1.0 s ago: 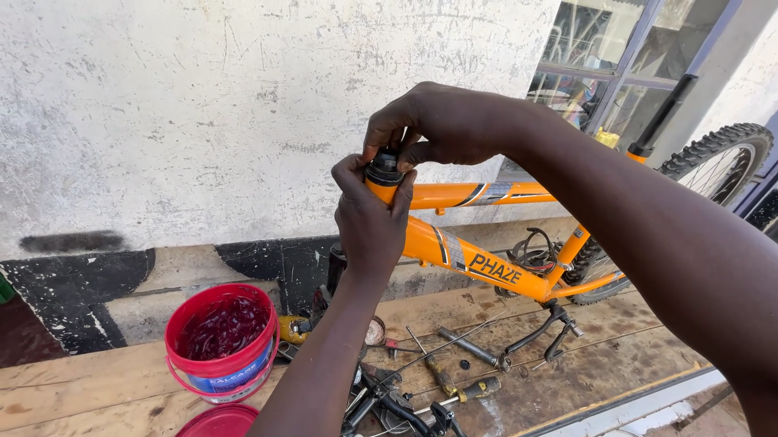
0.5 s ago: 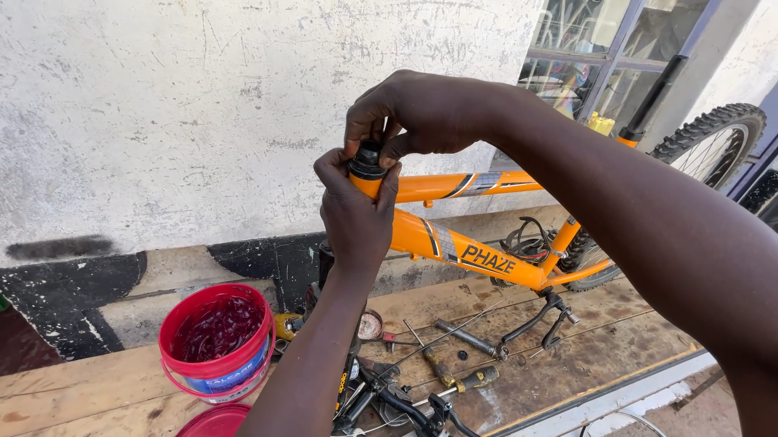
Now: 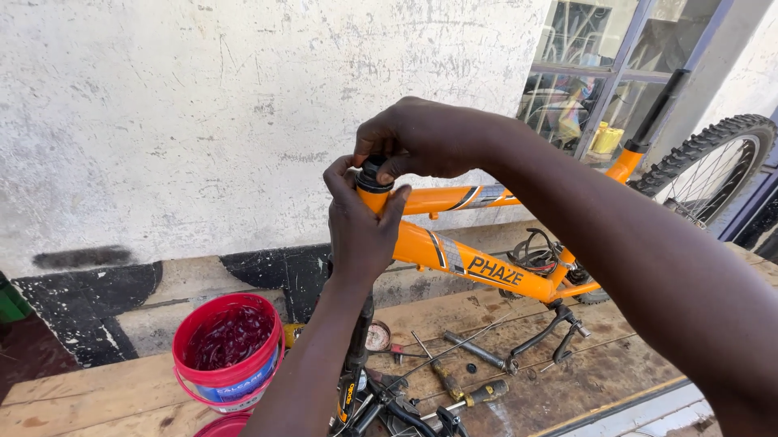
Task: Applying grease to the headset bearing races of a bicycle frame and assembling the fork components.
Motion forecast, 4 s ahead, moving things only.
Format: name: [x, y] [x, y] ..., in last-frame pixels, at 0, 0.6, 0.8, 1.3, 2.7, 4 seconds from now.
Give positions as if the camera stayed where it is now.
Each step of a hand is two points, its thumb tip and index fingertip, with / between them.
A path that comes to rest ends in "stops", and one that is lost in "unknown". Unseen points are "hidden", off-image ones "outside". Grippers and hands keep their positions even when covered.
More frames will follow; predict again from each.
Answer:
left hand: [406, 186]/[358, 162] [206, 184]/[244, 177] [420, 231]/[375, 190] [404, 210]/[375, 201] stops
right hand: [378, 184]/[362, 166] [375, 181]/[354, 162] [377, 185]/[353, 164] [361, 170]/[373, 163] [345, 158]/[394, 167] [375, 189]/[354, 170]

